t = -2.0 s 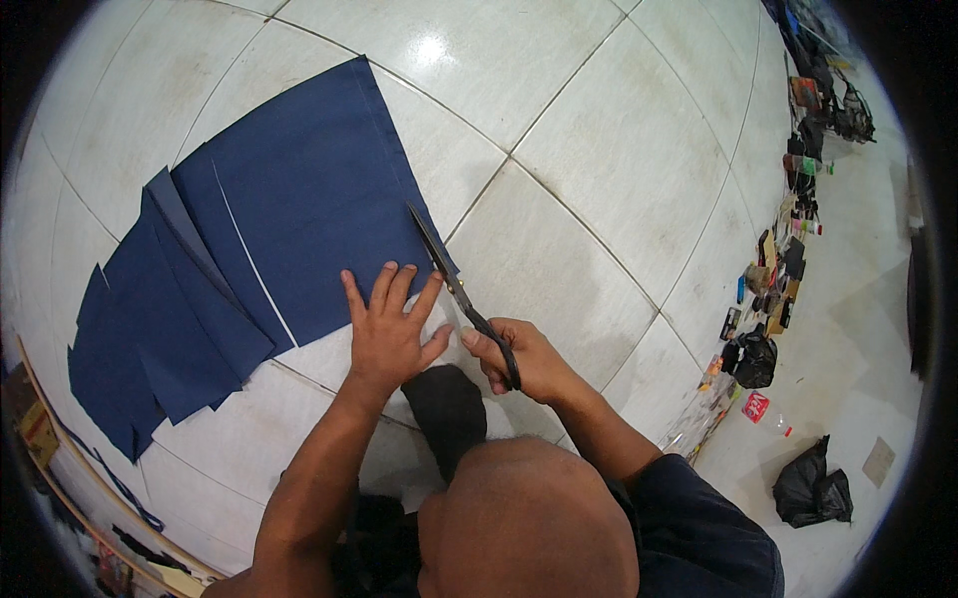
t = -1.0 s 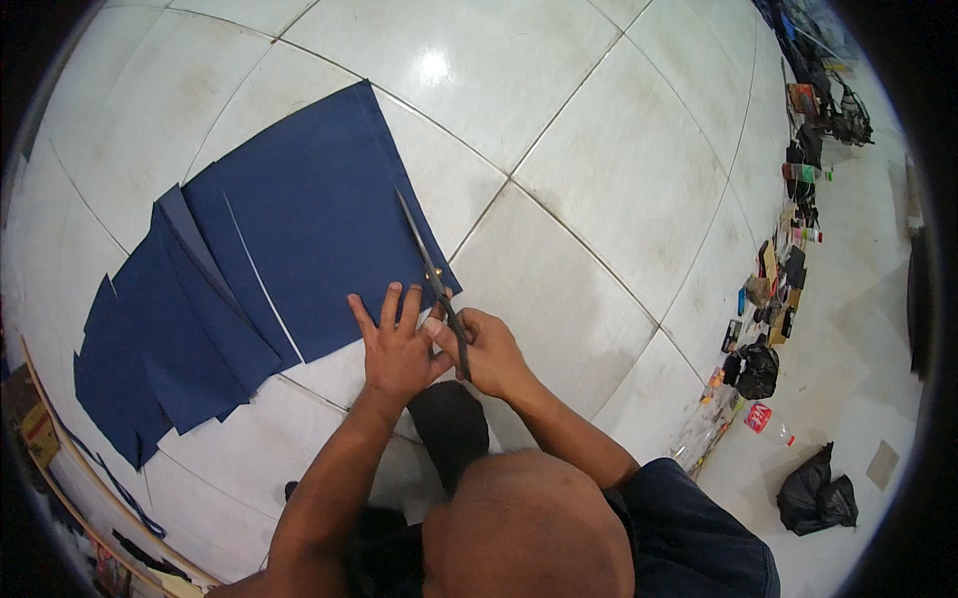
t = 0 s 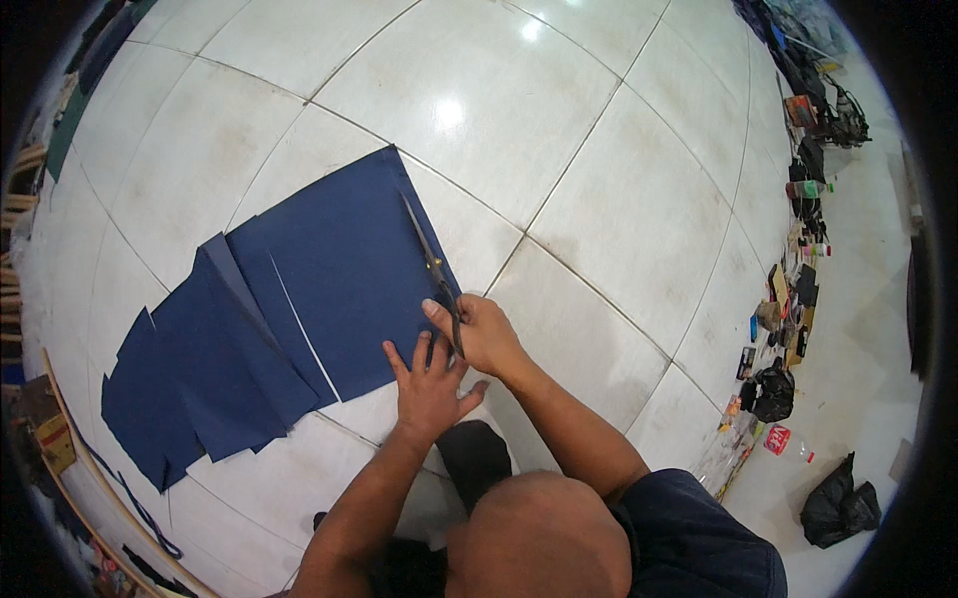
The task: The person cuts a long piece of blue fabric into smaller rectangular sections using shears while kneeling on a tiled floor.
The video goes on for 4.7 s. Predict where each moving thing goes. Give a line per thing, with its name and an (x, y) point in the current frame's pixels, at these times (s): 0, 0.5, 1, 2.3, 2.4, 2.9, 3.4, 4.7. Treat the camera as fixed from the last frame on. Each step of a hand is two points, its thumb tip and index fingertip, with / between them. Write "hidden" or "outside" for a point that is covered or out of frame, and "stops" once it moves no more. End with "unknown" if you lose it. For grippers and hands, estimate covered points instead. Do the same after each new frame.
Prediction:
black-handled tailor's shears: (437, 272) (423, 249) (438, 221) (573, 263) stops
blue fabric rectangle: (359, 274) (359, 274) (359, 274) (393, 250) (383, 260) (401, 273) (434, 280) (394, 277)
blue fabric rectangle: (275, 311) (275, 311) (275, 311) (275, 311) (275, 311) (276, 325) (280, 315) (312, 228)
blue fabric rectangle: (232, 363) (232, 363) (232, 363) (232, 363) (232, 363) (229, 359) (243, 363) (248, 303)
narrow blue fabric strip: (431, 242) (431, 242) (421, 226) (132, 574) hidden hidden hidden hidden
left hand: (482, 384)/(464, 349) (482, 386)/(466, 346) (485, 383)/(470, 342) (152, 588)/(131, 584) (157, 591)/(133, 589) (281, 436)/(249, 396) (251, 425)/(215, 413) (294, 353)/(241, 337)
right hand: (424, 308)/(455, 332) (407, 275)/(438, 306) (425, 258)/(454, 275) (446, 290)/(473, 252) (424, 294)/(464, 250) (461, 272)/(481, 238) (493, 272)/(495, 252) (445, 293)/(461, 263)

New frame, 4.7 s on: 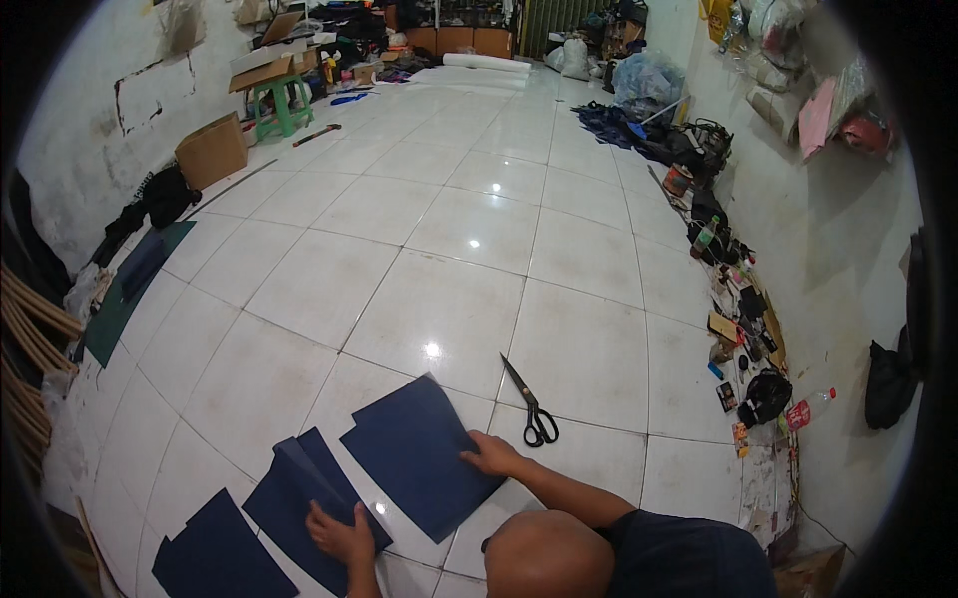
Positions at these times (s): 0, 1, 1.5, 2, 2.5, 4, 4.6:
blue fabric rectangle: (424, 456) (423, 454) (443, 458) (437, 458) (426, 458) (383, 489) (390, 492)
blue fabric rectangle: (322, 481) (254, 462) (405, 445) (405, 445) hidden hidden hidden
blue fabric rectangle: (284, 516) (284, 516) (315, 498) (319, 497) (321, 497) (363, 498) hidden
overlapping pair of blue fabric pieces: (222, 556) (222, 556) (222, 556) (222, 556) (222, 556) (222, 556) (205, 588)
left hand: (363, 509)/(319, 502) (320, 502)/(296, 479) (395, 520)/(343, 506) (399, 521)/(353, 506) (363, 516)/(348, 506) (388, 504)/(377, 497) (246, 597)/outside
right hand: (459, 453)/(465, 435) (442, 440)/(452, 422) (466, 452)/(466, 437) (474, 447)/(481, 416) (450, 432)/(460, 397) (416, 459)/(434, 439) (422, 487)/(427, 437)

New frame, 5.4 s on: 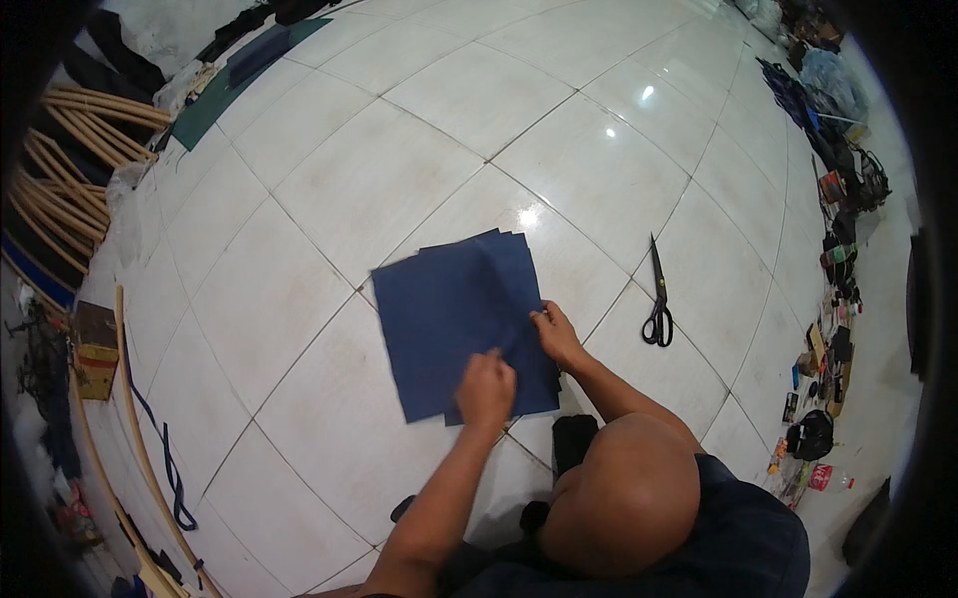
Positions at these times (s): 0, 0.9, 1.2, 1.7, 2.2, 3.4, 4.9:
blue fabric rectangle: (486, 329) (483, 323) (487, 322) (521, 288) (516, 302) (549, 336) (476, 325)
left hand: (503, 365)/(492, 353) (459, 329)/(434, 339) (471, 337)/(453, 329) (492, 312)/(463, 287) (487, 303)/(466, 289) (450, 335)/(441, 319) (426, 336)/(422, 322)
right hand: (533, 313)/(537, 304) (513, 316)/(529, 300) (522, 325)/(531, 302) (545, 305)/(557, 282) (550, 302)/(563, 283) (615, 293)/(601, 277) (574, 313)/(588, 296)

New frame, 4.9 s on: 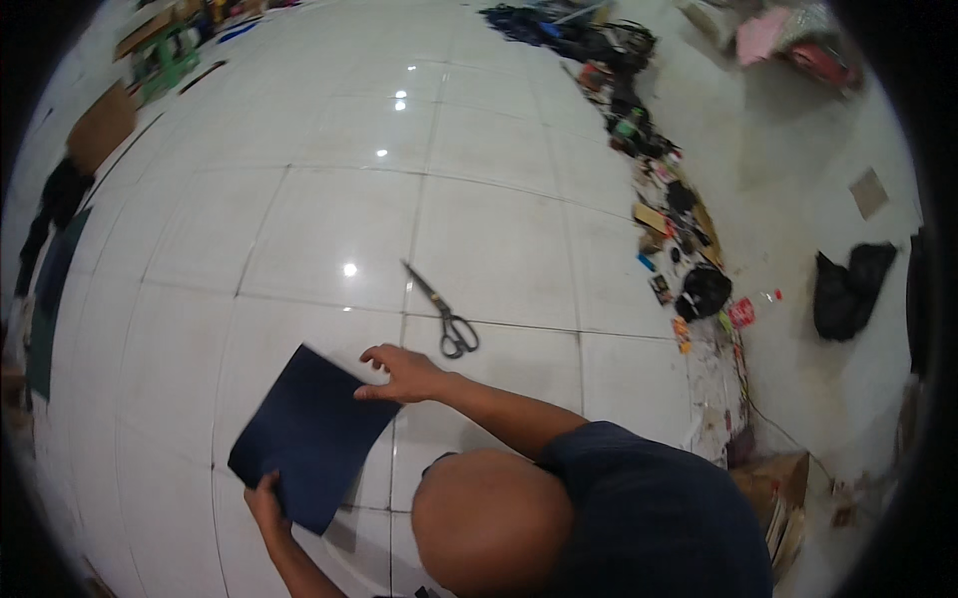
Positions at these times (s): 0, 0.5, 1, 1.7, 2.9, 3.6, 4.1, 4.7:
black-handled tailor's shears: (445, 311) (561, 280) (631, 259) (580, 128) hidden hidden hidden hidden
blue fabric rectangle: (311, 437) (320, 438) (293, 451) (183, 256) hidden (28, 229) (41, 233) (57, 265)
left hand: (279, 472)/(272, 460) (284, 482)/(279, 472) (245, 479)/(242, 477) (123, 270)/(145, 304) unknown
right hand: (370, 382)/(378, 355) (549, 311)/(564, 290) (611, 268)/(633, 260) (376, 216)/(394, 231) (50, 150)/(57, 163) unknown

